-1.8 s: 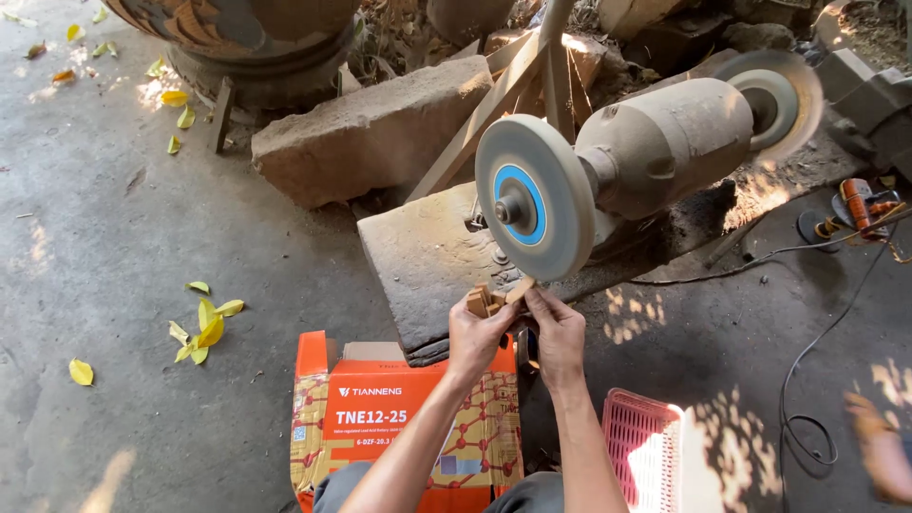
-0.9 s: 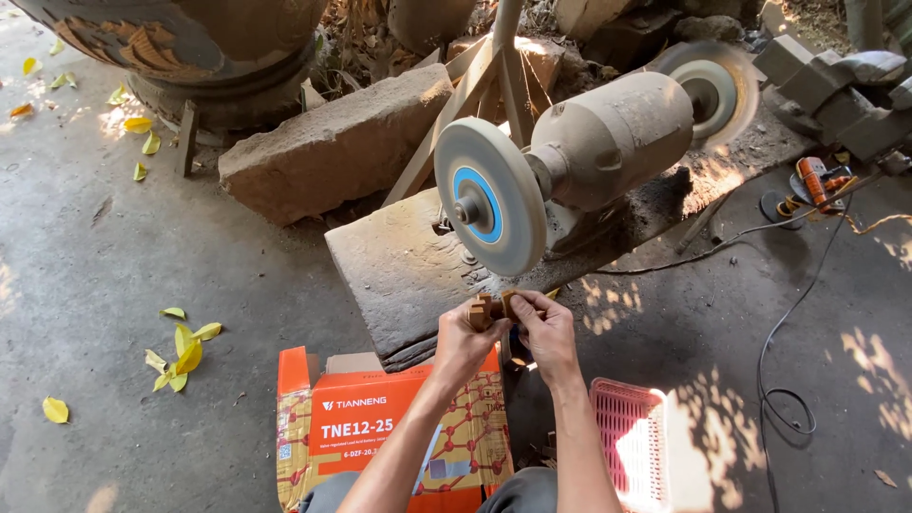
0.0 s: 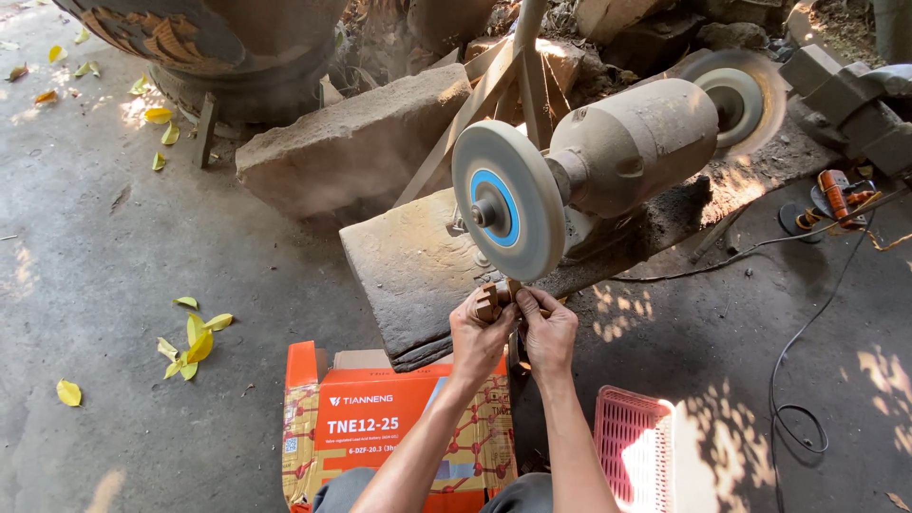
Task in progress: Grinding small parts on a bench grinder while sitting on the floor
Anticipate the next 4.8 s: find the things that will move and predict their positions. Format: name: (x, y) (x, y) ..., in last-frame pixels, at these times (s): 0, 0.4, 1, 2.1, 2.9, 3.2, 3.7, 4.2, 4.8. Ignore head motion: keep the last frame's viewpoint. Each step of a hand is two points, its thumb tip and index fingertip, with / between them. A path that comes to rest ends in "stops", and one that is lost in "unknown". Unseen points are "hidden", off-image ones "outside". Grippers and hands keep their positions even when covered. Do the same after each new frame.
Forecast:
bundle of small brown strips: (487, 304) (490, 303) (493, 303) (497, 306) (490, 317) (478, 303) (478, 295) (468, 299) (481, 290)
left hand: (516, 305)/(519, 299) (520, 308)/(521, 301) (523, 306)/(523, 304) (525, 307)/(527, 300) (512, 311)/(506, 313) (515, 309)/(508, 305) (510, 291)/(504, 293) (504, 298)/(498, 294) (525, 291)/(514, 292)
right hand: (515, 290)/(514, 290) (516, 290)/(516, 290) (524, 290)/(524, 290) (527, 290)/(528, 292) (518, 297)/(520, 303) (524, 289)/(526, 297) (531, 286)/(534, 289) (517, 283)/(518, 284) (527, 294)/(528, 273)

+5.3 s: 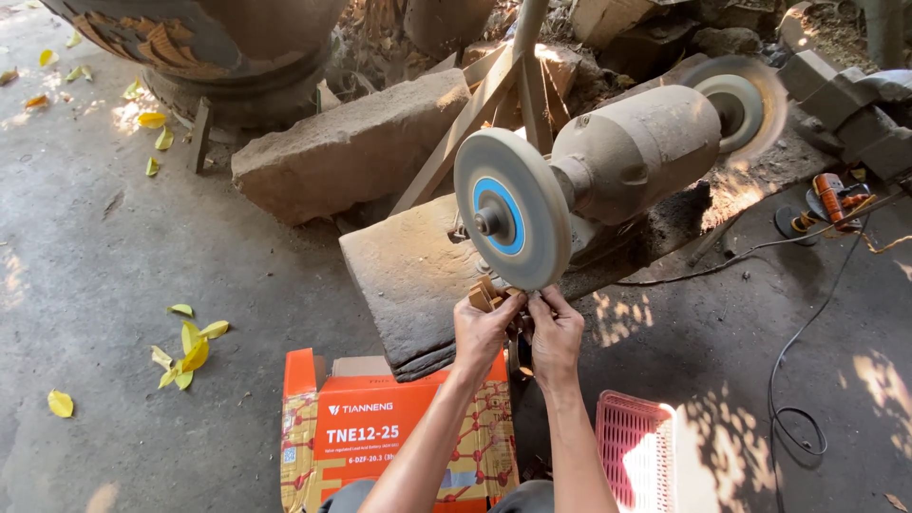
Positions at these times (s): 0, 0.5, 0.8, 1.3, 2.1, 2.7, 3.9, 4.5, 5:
bundle of small brown strips: (483, 295) (480, 293) (484, 291) (479, 292) (469, 290) (488, 286) (482, 301) (492, 310) (501, 303)
left hand: (525, 294)/(514, 294) (517, 296)/(509, 296) (524, 296)/(514, 295) (517, 299)/(511, 293) (508, 289)/(503, 287) (526, 290)/(515, 288) (519, 309)/(508, 304) (521, 324)/(519, 322) (530, 311)/(530, 305)
right hand: (528, 296)/(526, 278) (528, 297)/(527, 282) (523, 291)/(524, 283) (520, 307)/(520, 294) (521, 279)/(523, 285) (537, 290)/(535, 273) (532, 292)/(532, 294) stops

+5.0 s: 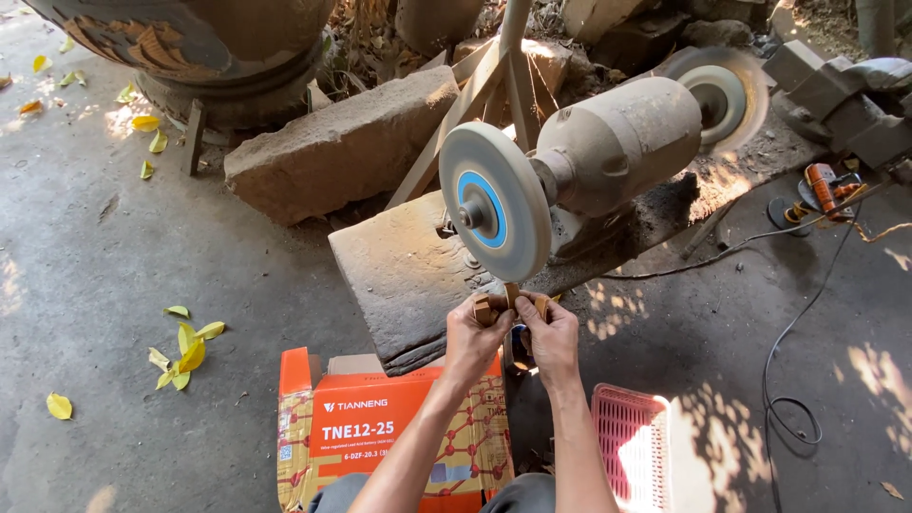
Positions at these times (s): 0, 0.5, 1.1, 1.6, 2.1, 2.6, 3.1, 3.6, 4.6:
bundle of small brown strips: (486, 308) (485, 306) (484, 307) (484, 307) (483, 308) (483, 308) (480, 308) (485, 307) (464, 307)
left hand: (515, 315)/(515, 309) (505, 305)/(512, 306) (507, 310)/(511, 305) (508, 308)/(511, 305) (508, 308)/(511, 308) (509, 308)/(513, 305) (507, 309)/(509, 302) (511, 308)/(513, 304) (503, 310)/(488, 296)

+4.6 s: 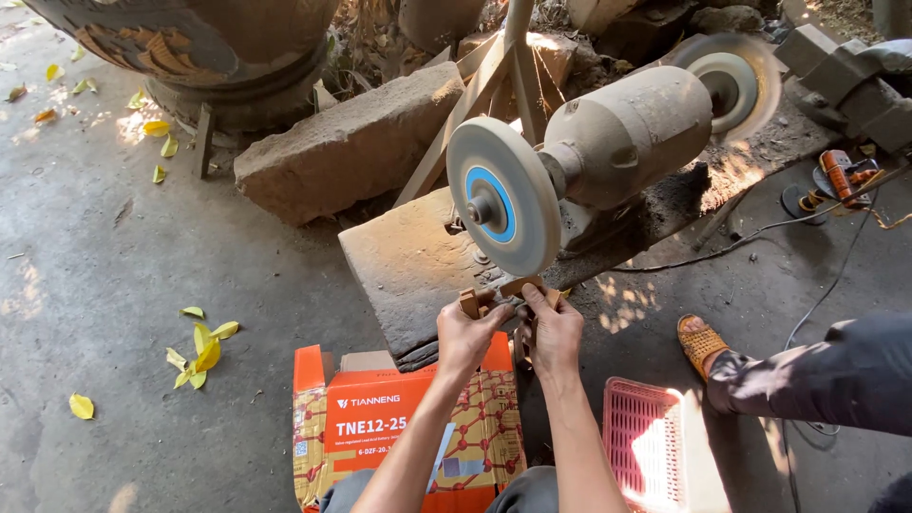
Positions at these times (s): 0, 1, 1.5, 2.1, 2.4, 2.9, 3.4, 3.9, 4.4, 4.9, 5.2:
small stack of brown strips: (551, 298) (538, 290) (556, 293) (546, 294) (527, 299) (534, 300) (548, 303) (563, 297) (543, 296) (544, 301) (555, 302)
left hand: (514, 306)/(498, 292) (500, 289)/(500, 291) (524, 291)/(512, 291) (516, 286)/(503, 285) (501, 296)/(487, 293) (508, 297)/(495, 294) (504, 298)/(501, 291) (512, 285)/(506, 286) (501, 296)/(492, 287) (510, 297)/(497, 291) (519, 295)/(506, 290)
right hand: (524, 286)/(529, 289) (512, 273)/(523, 297) (527, 291)/(526, 280) (514, 293)/(515, 278) (508, 299)/(511, 280) (510, 292)/(514, 284) (518, 296)/(522, 286) (528, 280)/(533, 280) (517, 292)/(520, 285) (518, 295)/(521, 279) (524, 296)/(525, 284)

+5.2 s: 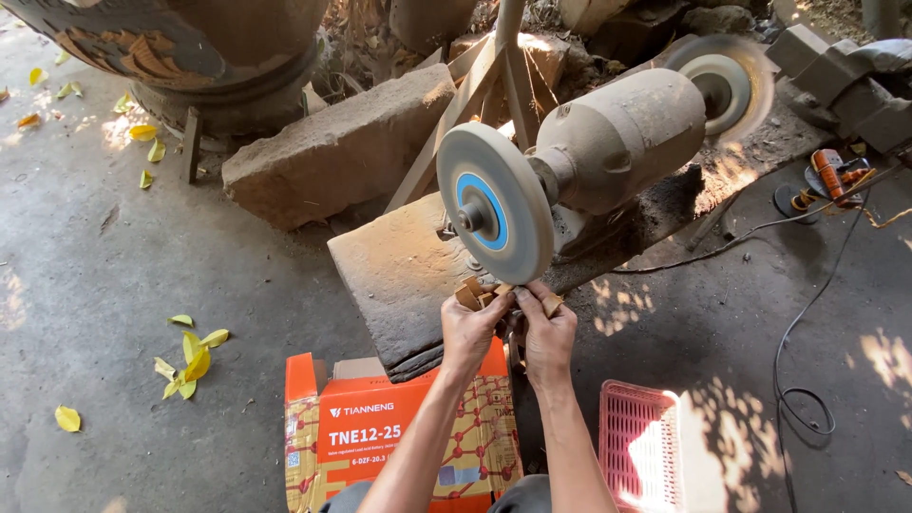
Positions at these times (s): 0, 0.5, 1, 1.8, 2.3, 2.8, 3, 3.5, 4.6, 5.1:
bundle of small brown strips: (470, 295) (469, 296) (479, 305) (467, 304) (467, 307) (495, 304) stops
small stack of brown strips: (549, 301) (548, 301) (544, 314) (530, 314) (546, 302) (548, 301) (550, 301) (544, 300) (547, 300) (552, 299)
left hand: (511, 294)/(498, 290) (511, 294)/(498, 291) (507, 299)/(508, 318) (488, 295)/(490, 304) (494, 298)/(491, 296) (529, 315)/(519, 301) (528, 310)/(518, 305) (521, 307)/(511, 313) (519, 306)/(513, 311) (523, 304)/(519, 308)
right hand: (517, 295)/(517, 282) (517, 297)/(518, 281) (536, 291)/(536, 306) (491, 320)/(504, 322) (515, 299)/(515, 299) (515, 296)/(515, 292) (515, 291)/(515, 292) (506, 288)/(508, 288) (507, 287)/(508, 290) (510, 286)/(512, 295)

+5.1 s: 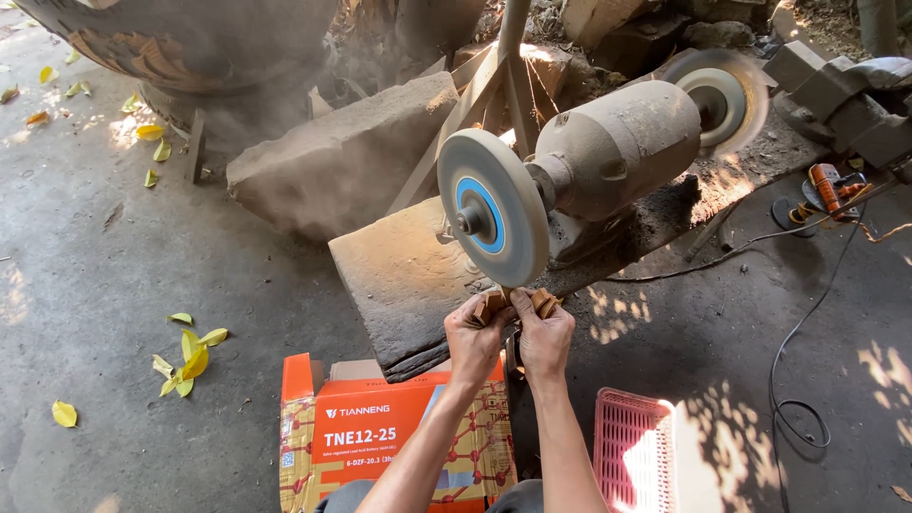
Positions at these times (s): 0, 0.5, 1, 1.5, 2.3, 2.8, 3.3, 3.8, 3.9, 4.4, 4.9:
bundle of small brown strips: (489, 305) (494, 306) (492, 308) (473, 313) (471, 299) (463, 305) (472, 300) (464, 302) (472, 297) (463, 303) (471, 307)
left hand: (517, 307)/(513, 310) (525, 309)/(517, 313) (524, 309)/(515, 315) (495, 312)/(491, 304) (501, 293)/(497, 297) (490, 298)/(488, 304) (509, 298)/(498, 305) (501, 303)/(491, 304) (506, 297)/(496, 299) (496, 304)/(488, 308) (510, 311)/(492, 309)
right hand: (504, 289)/(506, 298) (514, 289)/(515, 298) (506, 291)/(507, 299) (493, 301)/(508, 318) (518, 284)/(523, 298) (503, 288)/(512, 300) (508, 295)/(515, 296) (501, 299)/(505, 306) (502, 295)/(508, 304) (497, 301)/(500, 290) (506, 295)/(515, 307)

